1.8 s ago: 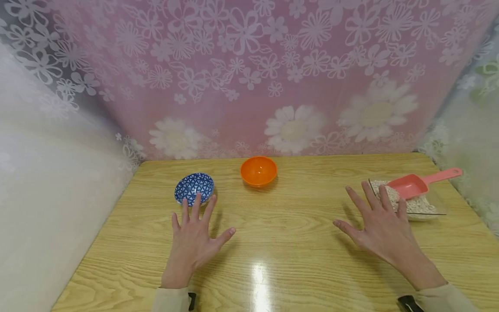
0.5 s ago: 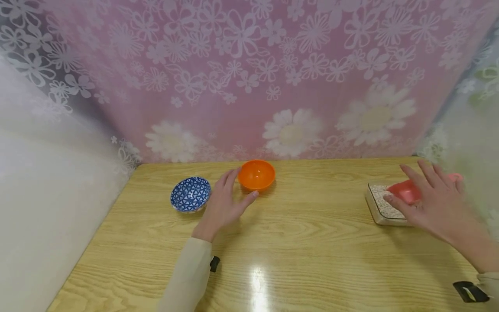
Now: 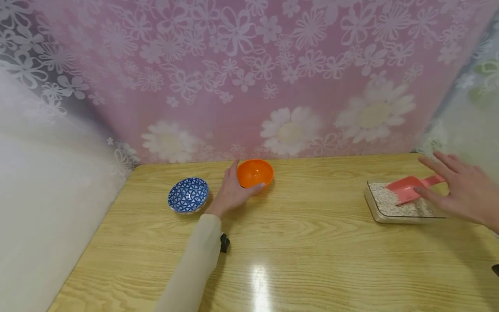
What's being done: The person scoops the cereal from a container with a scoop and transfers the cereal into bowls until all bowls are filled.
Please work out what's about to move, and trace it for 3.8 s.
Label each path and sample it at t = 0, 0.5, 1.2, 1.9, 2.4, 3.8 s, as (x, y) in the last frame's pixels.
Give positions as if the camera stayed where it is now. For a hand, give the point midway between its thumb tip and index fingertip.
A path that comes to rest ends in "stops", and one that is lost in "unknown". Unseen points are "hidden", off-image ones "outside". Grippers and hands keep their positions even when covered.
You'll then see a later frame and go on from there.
orange plastic bowl: (256, 174) (258, 173) (272, 186) (284, 208) (282, 203) (282, 203)
left hand: (256, 171) (260, 172) (275, 185) (286, 207) (313, 194) (390, 197)
right hand: (420, 170) (431, 182) (431, 182) (431, 185) (431, 187) (427, 186)

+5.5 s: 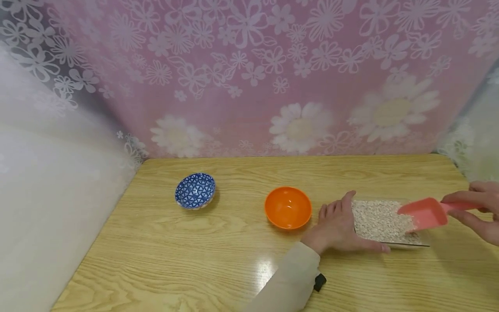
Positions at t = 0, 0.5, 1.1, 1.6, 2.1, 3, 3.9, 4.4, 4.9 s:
pink plastic scoop: hidden (416, 215) (406, 218) (411, 220) (405, 219) (417, 204) (372, 195) (341, 194) (314, 197)
left hand: (376, 215) (374, 215) (375, 214) (339, 197) (289, 203) (291, 205) stops

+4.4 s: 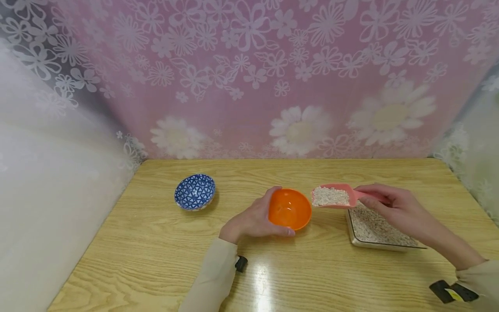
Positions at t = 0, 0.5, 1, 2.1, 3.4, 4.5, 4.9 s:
pink plastic scoop: (341, 196) (314, 199) (306, 199) (307, 201) (378, 200) (412, 211) (415, 208)
left hand: (292, 207) (293, 207) (292, 207) (289, 209) (353, 212) (372, 217) (367, 218)
right hand: (363, 195) (332, 197) (321, 197) (324, 201) (401, 200) (431, 202) (434, 198)

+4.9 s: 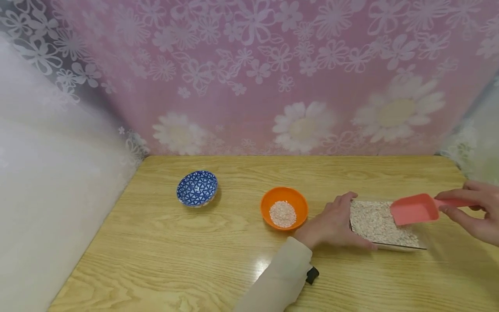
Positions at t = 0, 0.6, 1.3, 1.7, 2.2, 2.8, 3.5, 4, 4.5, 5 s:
pink plastic scoop: (422, 208) (425, 207) (411, 218) (406, 220) (407, 220) (409, 213) (401, 201) (378, 193) (350, 190) (320, 193)
left hand: (372, 217) (372, 217) (373, 217) (373, 218) (374, 217) (370, 200) (288, 197) (286, 205) stops
right hand: (442, 198) (441, 199) (422, 213) (416, 220) (419, 220) (427, 211) (422, 204) (400, 195) (372, 191) (339, 192)

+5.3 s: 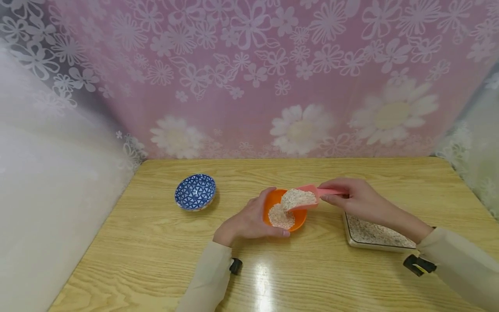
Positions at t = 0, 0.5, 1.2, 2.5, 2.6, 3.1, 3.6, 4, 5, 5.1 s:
pink plastic scoop: (306, 198) (302, 198) (305, 199) (327, 197) (332, 198) (361, 199) (390, 205) (403, 207) (415, 207) (416, 207)
left hand: (287, 208) (287, 208) (287, 208) (296, 198) (300, 198) (327, 206) (357, 215) (367, 216) stops
right hand: (325, 193) (316, 196) (319, 201) (346, 196) (351, 197) (384, 201) (413, 204) (427, 205) (426, 199) (425, 199)

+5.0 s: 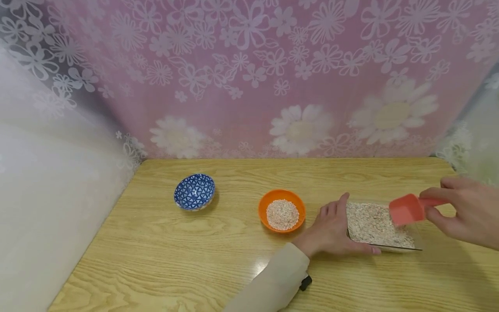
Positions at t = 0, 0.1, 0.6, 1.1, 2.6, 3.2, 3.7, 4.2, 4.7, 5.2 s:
orange plastic bowl: (281, 211) (281, 211) (281, 211) (281, 211) (281, 211) (281, 211) (269, 205) (257, 199) stops
pink plastic scoop: (413, 208) (415, 208) (405, 213) (402, 217) (397, 219) (395, 218) (373, 210) (354, 200) (354, 185) (346, 183)
rectangular glass container of cereal: (380, 226) (379, 226) (379, 226) (381, 227) (380, 227) (374, 224) (349, 217) (329, 213) stops
left hand: (367, 217) (367, 217) (367, 218) (367, 217) (367, 218) (361, 217) (338, 210) (319, 206) (314, 196) (266, 189)
right hand: (425, 200) (424, 199) (416, 208) (416, 212) (410, 217) (408, 217) (390, 208) (372, 201) (374, 188) (365, 185)

